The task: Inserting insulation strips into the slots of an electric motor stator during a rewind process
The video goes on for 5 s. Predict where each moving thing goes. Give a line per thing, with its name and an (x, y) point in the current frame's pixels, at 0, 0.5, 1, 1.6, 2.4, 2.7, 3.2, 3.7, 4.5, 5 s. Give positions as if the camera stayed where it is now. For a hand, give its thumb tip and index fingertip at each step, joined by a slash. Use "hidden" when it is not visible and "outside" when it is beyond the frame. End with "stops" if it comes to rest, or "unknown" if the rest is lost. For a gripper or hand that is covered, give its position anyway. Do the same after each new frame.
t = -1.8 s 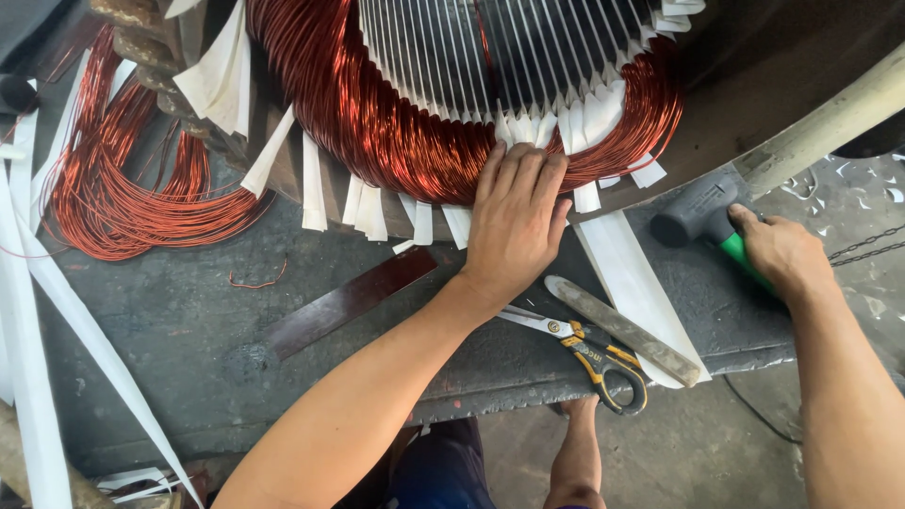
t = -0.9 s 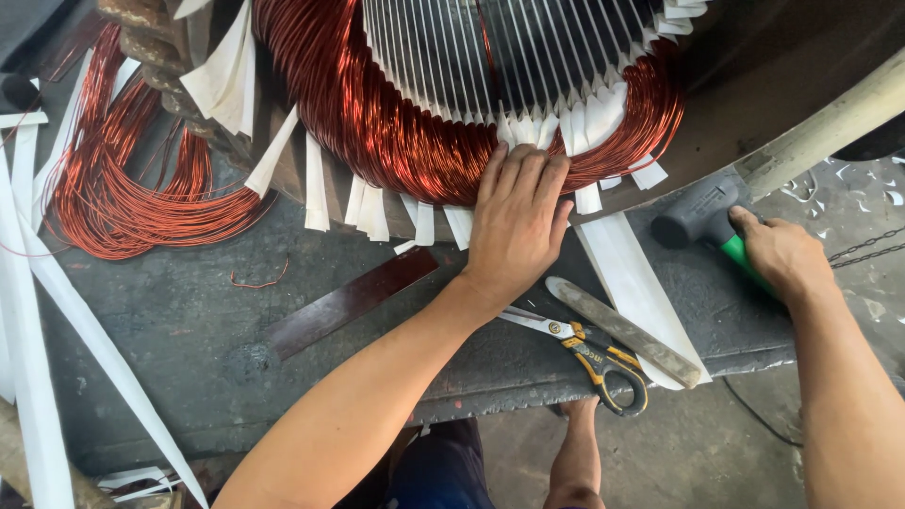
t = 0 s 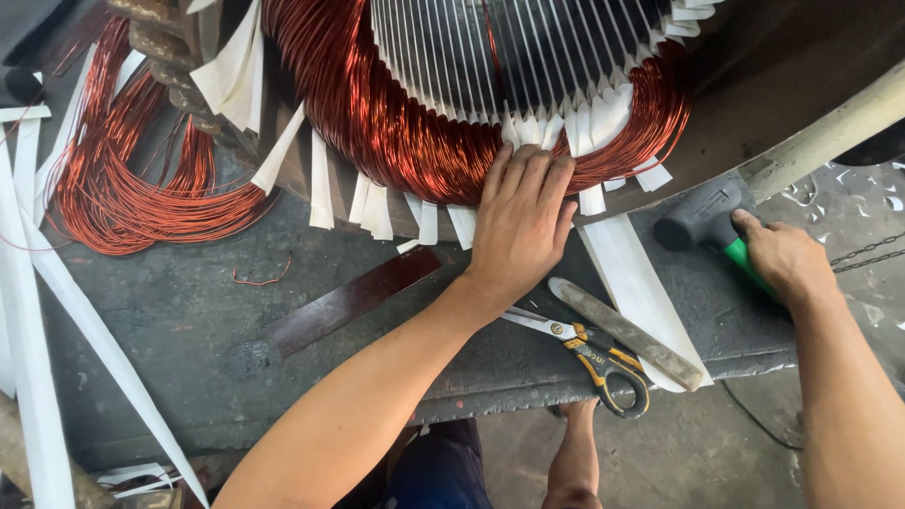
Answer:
flat gray stick with rounded tip: (625, 332) (625, 332) (625, 332) (625, 332) (625, 332) (625, 332) (625, 332) (590, 315) (545, 285) (545, 285)
left hand: (572, 198)/(570, 164) (535, 150)/(526, 116) (626, 345)/(610, 342) (524, 444)/(507, 445) (434, 364)/(406, 335) (440, 363)/(414, 345) (658, 418)/(672, 329) (592, 308)/(579, 278) (595, 185)/(544, 146) (589, 178)/(545, 156)

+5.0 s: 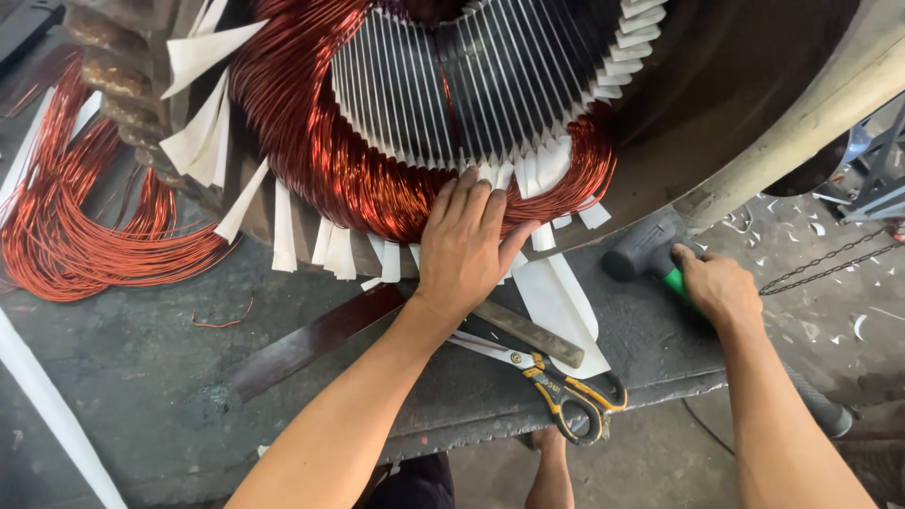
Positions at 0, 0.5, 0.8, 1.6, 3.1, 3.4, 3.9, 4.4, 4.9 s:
left hand: (539, 222)/(499, 202) (538, 221)/(500, 196) (503, 220)/(496, 201) (494, 215)/(495, 206) (489, 210)/(489, 202) (493, 211)/(495, 211) stops
right hand: (676, 245)/(689, 266) (681, 246)/(670, 233) (491, 224)/(497, 197) (508, 214)/(502, 202) (507, 208)/(494, 188) (502, 221)/(495, 209) (501, 212)/(492, 198) stops

